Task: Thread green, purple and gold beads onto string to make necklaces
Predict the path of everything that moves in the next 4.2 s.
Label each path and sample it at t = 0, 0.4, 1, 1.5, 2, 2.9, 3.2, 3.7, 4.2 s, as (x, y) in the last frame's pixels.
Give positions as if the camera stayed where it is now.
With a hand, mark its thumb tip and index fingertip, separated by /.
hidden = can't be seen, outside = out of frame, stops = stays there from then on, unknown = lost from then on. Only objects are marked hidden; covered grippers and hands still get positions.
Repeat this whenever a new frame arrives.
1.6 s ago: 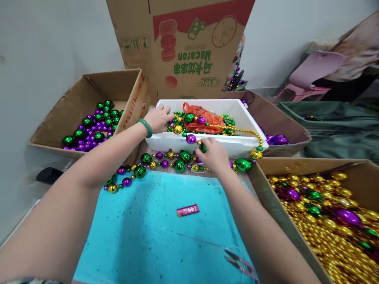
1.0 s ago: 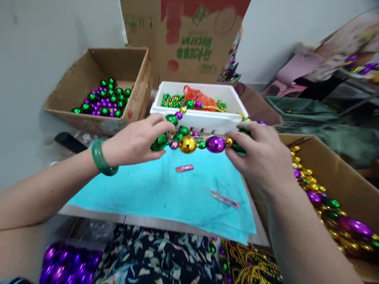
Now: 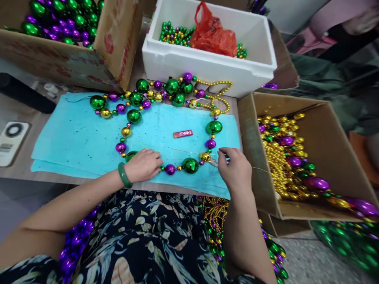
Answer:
green, purple and gold bead necklace: (171, 168) (166, 156) (167, 159) (169, 156) (168, 160) (171, 166) (171, 167) (172, 161) (173, 163)
pink thread snips: (218, 164) (216, 164) (216, 166) (189, 170) (166, 171) (177, 167) (179, 168) (181, 172) (172, 175)
left hand: (161, 170)/(159, 167) (157, 157)/(155, 158) (154, 164)/(152, 156) (155, 162)/(155, 151) (159, 165)/(158, 155) (164, 170)/(162, 168) (170, 170)/(165, 167) (168, 166)/(166, 164) (166, 166)/(167, 161)
right hand: (217, 153)/(215, 150) (222, 161)/(220, 160) (217, 166)/(219, 166) (186, 171)/(190, 169) (167, 162)/(159, 167) (182, 171)/(176, 161) (183, 171)/(179, 161) (178, 172)/(176, 164) (172, 171)/(165, 173)

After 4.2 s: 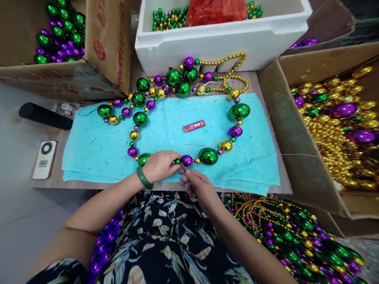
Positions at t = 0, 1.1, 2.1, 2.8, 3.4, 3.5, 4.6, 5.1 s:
green, purple and gold bead necklace: (187, 160) (186, 159) (163, 96) stops
pink thread snips: (186, 174) (185, 176) (181, 166) (201, 174) stops
gold oval bead: (226, 146) (226, 146) (226, 146) (247, 154) (251, 153) (252, 153) (254, 150) (252, 146)
left hand: (179, 165)/(179, 160) (176, 164)/(182, 155) (177, 161)/(180, 153) (173, 156)/(180, 143) (196, 151)/(202, 141) (203, 154)/(211, 143) (238, 145)/(235, 145) (239, 140)/(237, 142)
right hand: (186, 170)/(178, 172) (179, 164)/(178, 169) (181, 163)/(177, 169) (240, 154)/(245, 143) (246, 153)/(249, 142) (250, 154)/(252, 141) (254, 149)/(251, 142) (252, 145)/(248, 138)

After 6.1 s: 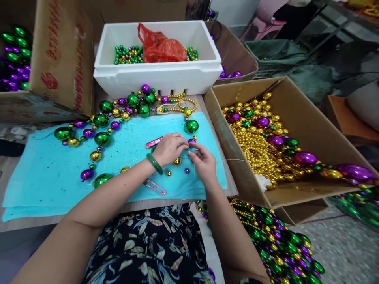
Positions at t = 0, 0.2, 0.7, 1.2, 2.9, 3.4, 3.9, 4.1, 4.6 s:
thin white string: (189, 148) (185, 145) (188, 138) (173, 140) (215, 157) (247, 221) (198, 147) (200, 141) (175, 123)
purple oval bead: (192, 143) (191, 143) (190, 142) hidden (174, 136) stops
left hand: (186, 145)/(187, 147) (186, 141)/(188, 143) (145, 127)/(145, 127) (167, 143)/(172, 136) (173, 167)/(175, 162) (184, 212)/(188, 221) (54, 125)/(55, 130) (129, 143)/(133, 145) (167, 113)/(168, 121)
right hand: (187, 152)/(187, 146) (184, 146)/(185, 145) (195, 138)/(195, 140) (172, 144)/(170, 146) unknown

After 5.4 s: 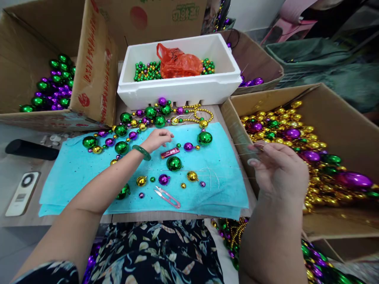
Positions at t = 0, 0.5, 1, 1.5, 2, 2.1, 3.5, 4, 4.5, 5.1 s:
thin white string: (228, 144) (210, 149) (196, 153) (196, 156) (194, 154) (193, 153) (195, 152) (196, 151) (194, 150) (192, 153)
left hand: (171, 140)/(170, 143) (188, 135)/(189, 136) (178, 141)/(181, 137) (179, 148)/(179, 150) (195, 150)/(192, 151) (196, 149)/(193, 150) (197, 151)/(195, 151) (198, 151)/(195, 152) (195, 148)/(191, 152) (193, 148)/(189, 151)
right hand: (262, 147)/(267, 147) (225, 155)/(226, 156) (211, 161)/(209, 162) (210, 163)/(209, 164) (198, 151)/(199, 154) (196, 152)/(197, 155) (197, 152)/(195, 155) (198, 152)/(198, 150) (195, 154)/(194, 155) (193, 154)/(192, 156)

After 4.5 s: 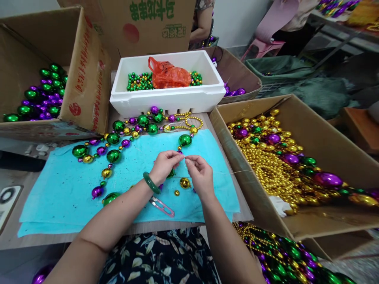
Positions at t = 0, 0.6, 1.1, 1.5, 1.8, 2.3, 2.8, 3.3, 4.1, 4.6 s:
thin white string: (185, 157) (183, 159) (185, 159) (183, 160) (183, 161) (186, 159) (182, 159) (187, 161) (187, 165) (175, 163)
left hand: (186, 155)/(182, 159) (183, 155)/(180, 158) (184, 155)/(181, 157) (185, 159)/(181, 161) (185, 162)/(181, 164) (184, 161)/(185, 160) (185, 160)/(185, 161) (175, 159)/(180, 162) (181, 166)/(181, 168) (163, 158)/(164, 161)
right hand: (186, 161)/(185, 162) (184, 161)/(183, 163) (186, 159)/(186, 162) (184, 157)/(186, 162) (184, 159)/(187, 164) (187, 158)/(188, 165) (187, 159)/(187, 163) (190, 155)/(203, 171) (192, 161)/(200, 164) (181, 166)/(184, 169)

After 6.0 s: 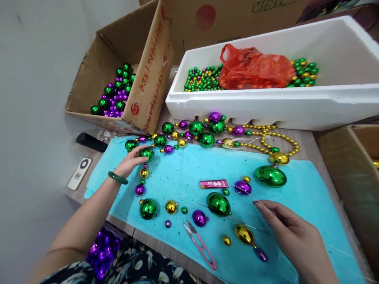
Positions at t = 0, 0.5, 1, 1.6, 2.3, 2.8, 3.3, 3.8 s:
pink thread snips: (200, 245) (200, 245) (200, 245) (200, 245) (200, 245) (200, 245) (196, 247) (214, 246)
thin white string: (246, 195) (244, 193) (244, 198) (268, 220) (298, 210) (215, 196) (187, 172) (213, 211)
left hand: (149, 158)/(149, 146) (146, 160)/(150, 148) (150, 165)/(152, 152) (269, 231)/(280, 227) (235, 191)/(243, 181) (210, 191)/(206, 192) (179, 169)/(176, 169) (194, 198)/(187, 198)
right hand: (256, 204)/(253, 204) (253, 206)/(252, 203) (248, 208)/(249, 204) (262, 227)/(258, 223) outside (252, 259)/(251, 252) (201, 253)/(202, 254) (208, 270)/(217, 259)

